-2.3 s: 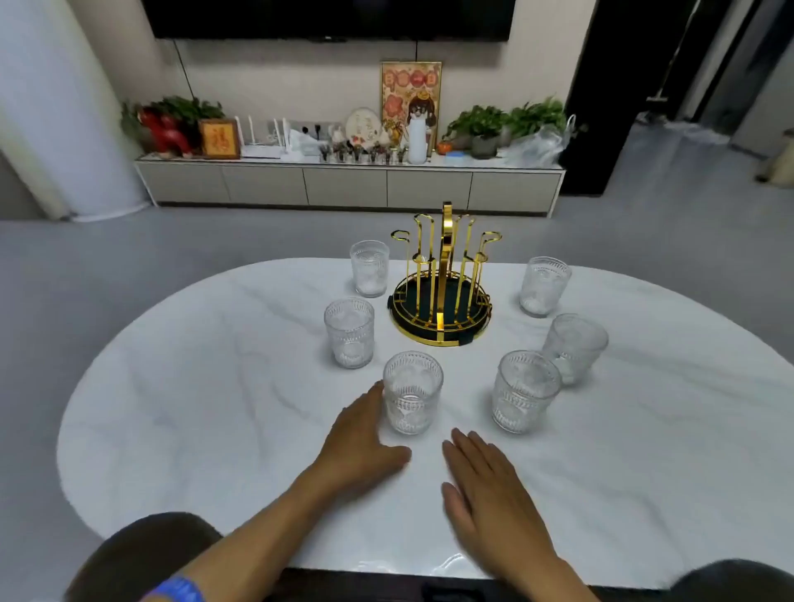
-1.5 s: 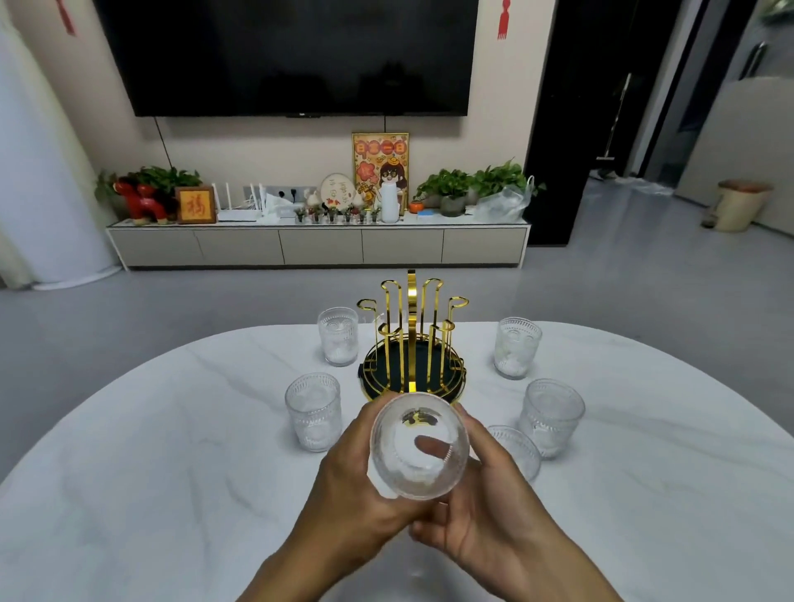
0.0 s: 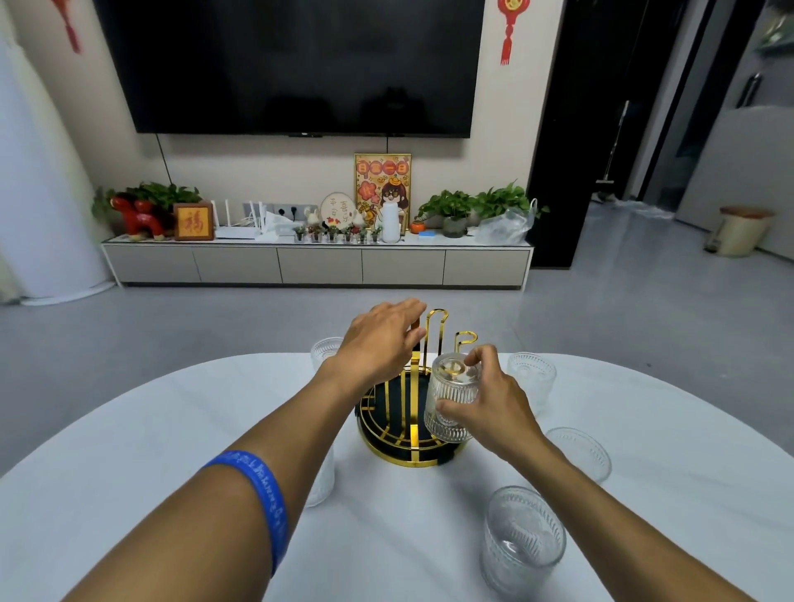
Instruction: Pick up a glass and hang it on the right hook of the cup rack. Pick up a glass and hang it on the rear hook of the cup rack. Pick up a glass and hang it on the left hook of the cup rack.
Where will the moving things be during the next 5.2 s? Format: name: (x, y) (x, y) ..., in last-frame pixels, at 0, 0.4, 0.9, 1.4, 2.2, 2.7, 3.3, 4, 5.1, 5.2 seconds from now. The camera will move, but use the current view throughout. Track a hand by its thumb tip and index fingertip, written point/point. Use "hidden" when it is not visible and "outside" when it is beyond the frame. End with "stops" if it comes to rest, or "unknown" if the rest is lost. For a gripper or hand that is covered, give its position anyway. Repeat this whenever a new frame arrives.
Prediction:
clear ribbed glass: (521, 542) (521, 542) (521, 542) (502, 454) (493, 303) (477, 344) (471, 350) stops
clear ribbed glass: (574, 464) (574, 464) (574, 464) (574, 464) (574, 464) (574, 464) (574, 464) (519, 487) (381, 366) (382, 375)
left hand: (423, 327)/(422, 296) (422, 328)/(423, 298) (442, 434)/(463, 381) (546, 515)/(499, 378) (425, 313)/(423, 294) (422, 314)/(421, 298) (424, 311)/(424, 296) (453, 469)/(436, 433) (406, 374)/(371, 313) (406, 381)/(372, 320)
right hand: (435, 405)/(465, 363) (455, 412)/(491, 361) (500, 584)/(518, 475) (555, 454)/(523, 427) (475, 305)/(493, 274) (472, 346)/(463, 315) (480, 365)/(468, 327) (507, 473)/(525, 423) (416, 328)/(410, 319) (418, 331)/(409, 315)

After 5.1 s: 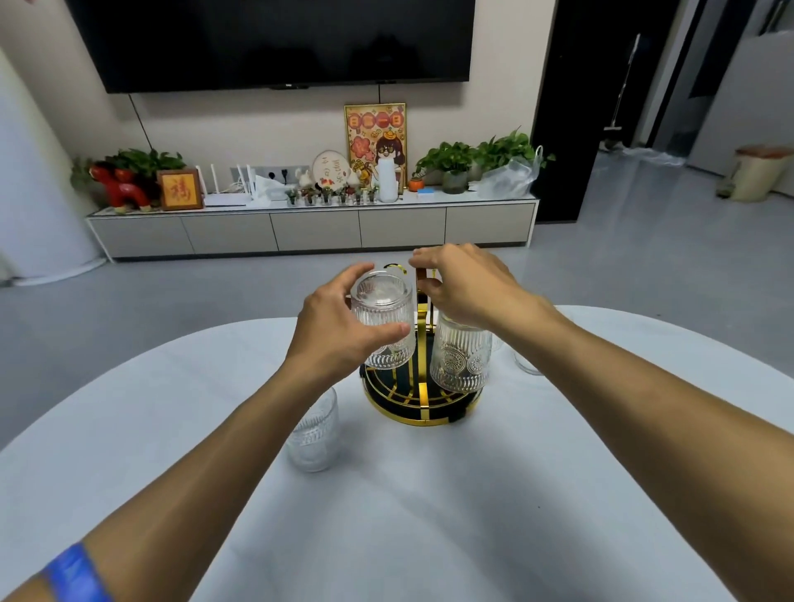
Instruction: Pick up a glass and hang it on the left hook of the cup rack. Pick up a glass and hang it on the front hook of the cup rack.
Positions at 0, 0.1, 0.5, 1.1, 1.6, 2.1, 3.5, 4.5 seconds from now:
clear ribbed glass: (383, 319) (386, 329) (389, 354) stops
clear ribbed glass: (313, 431) (313, 431) (313, 431) (313, 431) (350, 383) (504, 162) (446, 277) (446, 277)
clear ribbed glass: (527, 361) (527, 361) (527, 361) (527, 361) (527, 361) (527, 361) (527, 361) (547, 371)
left hand: (412, 328)/(370, 264) (413, 336)/(372, 272) (414, 365)/(376, 300) (342, 443)/(285, 366) (371, 442)/(320, 323) (429, 250)/(420, 225) (434, 267)/(424, 240) (506, 410)/(494, 379)
right hand: (421, 279)/(414, 270) (423, 282)/(412, 265) (426, 287)/(411, 253) (426, 430)/(396, 397) (394, 365)/(343, 404) (497, 144)/(533, 130) (457, 252)/(470, 242) (572, 361)/(573, 370)

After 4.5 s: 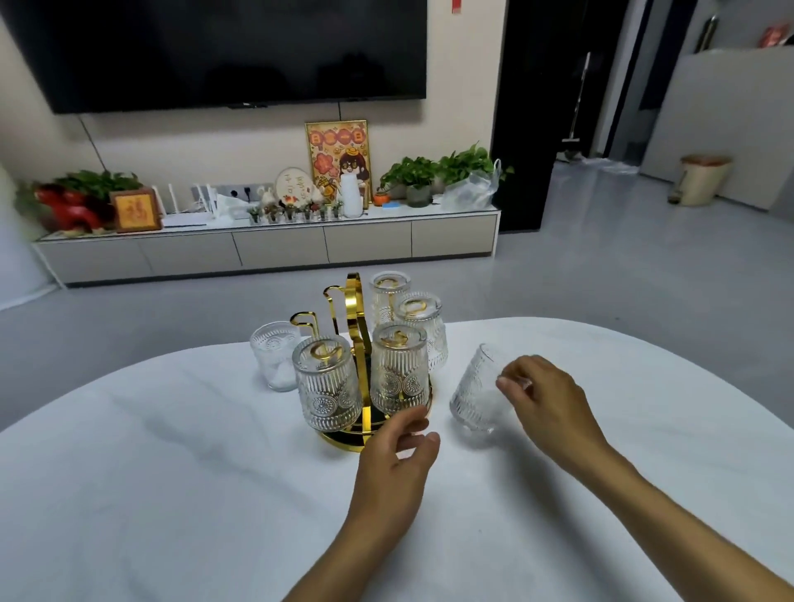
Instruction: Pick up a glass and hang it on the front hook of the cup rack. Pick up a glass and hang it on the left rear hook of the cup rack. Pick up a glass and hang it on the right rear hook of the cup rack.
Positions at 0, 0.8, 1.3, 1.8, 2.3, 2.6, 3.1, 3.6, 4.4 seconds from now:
clear ribbed glass: (484, 390) (233, 297) (280, 308) (299, 334) (306, 347) stops
clear ribbed glass: (278, 355) (278, 355) (278, 355) (278, 355) (278, 355) (278, 355) (278, 355) (249, 354) (222, 242)
left hand: (438, 434)/(426, 403) (224, 289)/(177, 260) (298, 308)/(278, 264) (312, 332)/(302, 289) (313, 346)/(311, 306) (314, 345)/(305, 303) (266, 386)/(234, 339) (292, 371)/(271, 354) (275, 241)/(230, 222)
right hand: (504, 380)/(505, 389) (336, 287)/(338, 258) (337, 294)/(346, 278) (336, 294)/(346, 276) (337, 296)/(345, 272) (337, 296)/(345, 272) (337, 294)/(344, 273) (336, 293)/(342, 267) (340, 293)/(343, 278)

